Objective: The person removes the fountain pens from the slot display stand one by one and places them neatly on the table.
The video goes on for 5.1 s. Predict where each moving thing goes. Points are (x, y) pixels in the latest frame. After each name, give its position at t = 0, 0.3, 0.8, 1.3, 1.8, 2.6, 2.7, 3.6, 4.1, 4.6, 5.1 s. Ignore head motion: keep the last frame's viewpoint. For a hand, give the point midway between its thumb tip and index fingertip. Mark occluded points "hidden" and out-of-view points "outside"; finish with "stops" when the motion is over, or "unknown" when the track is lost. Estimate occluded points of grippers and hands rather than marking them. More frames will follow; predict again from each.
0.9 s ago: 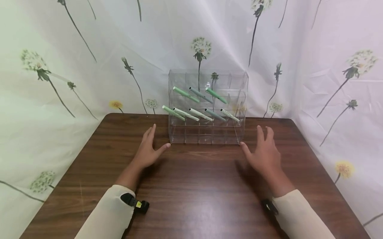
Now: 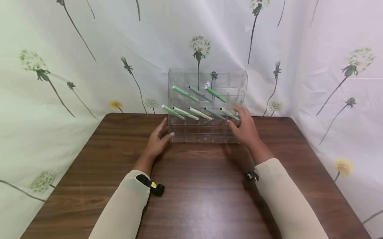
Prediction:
pale mint fountain pen: (230, 114) (230, 114) (229, 113) (229, 113) (229, 113) (231, 107) (231, 107) (223, 112) (213, 127) (201, 138) (193, 147)
right hand: (222, 114) (221, 112) (217, 112) (218, 112) (218, 113) (220, 107) (220, 106) (214, 109) (201, 117) (191, 126) (184, 134)

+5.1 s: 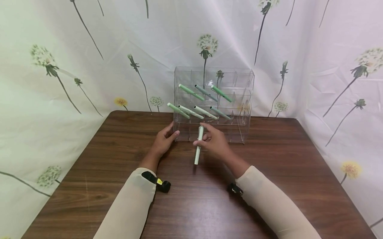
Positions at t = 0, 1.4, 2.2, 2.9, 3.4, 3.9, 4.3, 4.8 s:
pale mint fountain pen: (199, 145) (182, 160) (180, 163) stops
right hand: (189, 132) (173, 148) (171, 151) (170, 154) unknown

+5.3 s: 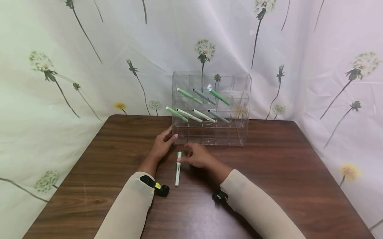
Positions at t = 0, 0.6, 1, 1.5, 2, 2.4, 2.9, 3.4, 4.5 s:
grey-blue fountain pen: (218, 116) (218, 116) (218, 116) (218, 116) (218, 116) (218, 116) (218, 116) (218, 115) (221, 108)
right hand: (173, 152) (186, 143) (197, 132) (206, 119) (207, 116) (207, 115) (206, 116) (206, 115) (209, 108)

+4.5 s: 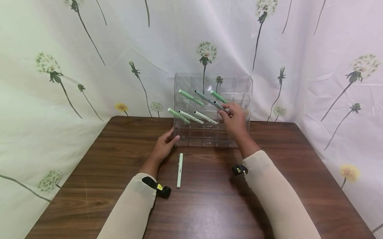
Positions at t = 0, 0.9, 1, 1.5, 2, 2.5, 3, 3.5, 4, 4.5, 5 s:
grey-blue fountain pen: (222, 109) (218, 114) (217, 117) (211, 131) (202, 146) (198, 157) (195, 160) (193, 163) (193, 166) (191, 170) (191, 170)
right hand: (211, 109) (210, 108) (209, 109) (204, 117) (194, 133) (189, 144) (186, 148) (184, 152) (184, 154) (183, 158) (183, 159)

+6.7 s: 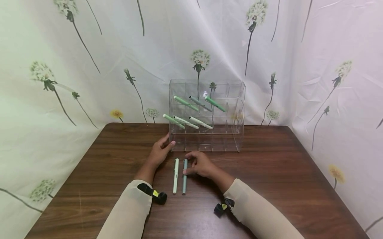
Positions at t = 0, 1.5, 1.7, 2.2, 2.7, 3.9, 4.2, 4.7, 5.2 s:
right hand: (177, 164) (188, 133) (189, 129) (193, 123) (191, 123) (189, 121) (191, 119) (193, 117) (190, 118)

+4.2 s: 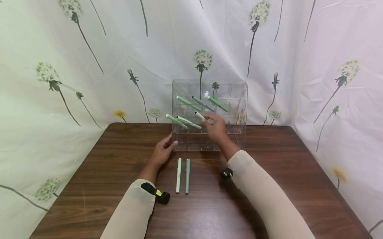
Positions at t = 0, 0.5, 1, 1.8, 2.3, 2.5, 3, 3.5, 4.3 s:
off-white fountain pen: (204, 119) (205, 117) (203, 120) (200, 136) (202, 146) (202, 149) (202, 154) (201, 163) (198, 172)
right hand: (194, 119) (195, 116) (192, 118) (192, 133) (195, 132) (195, 135) (194, 141) (194, 152) (190, 160)

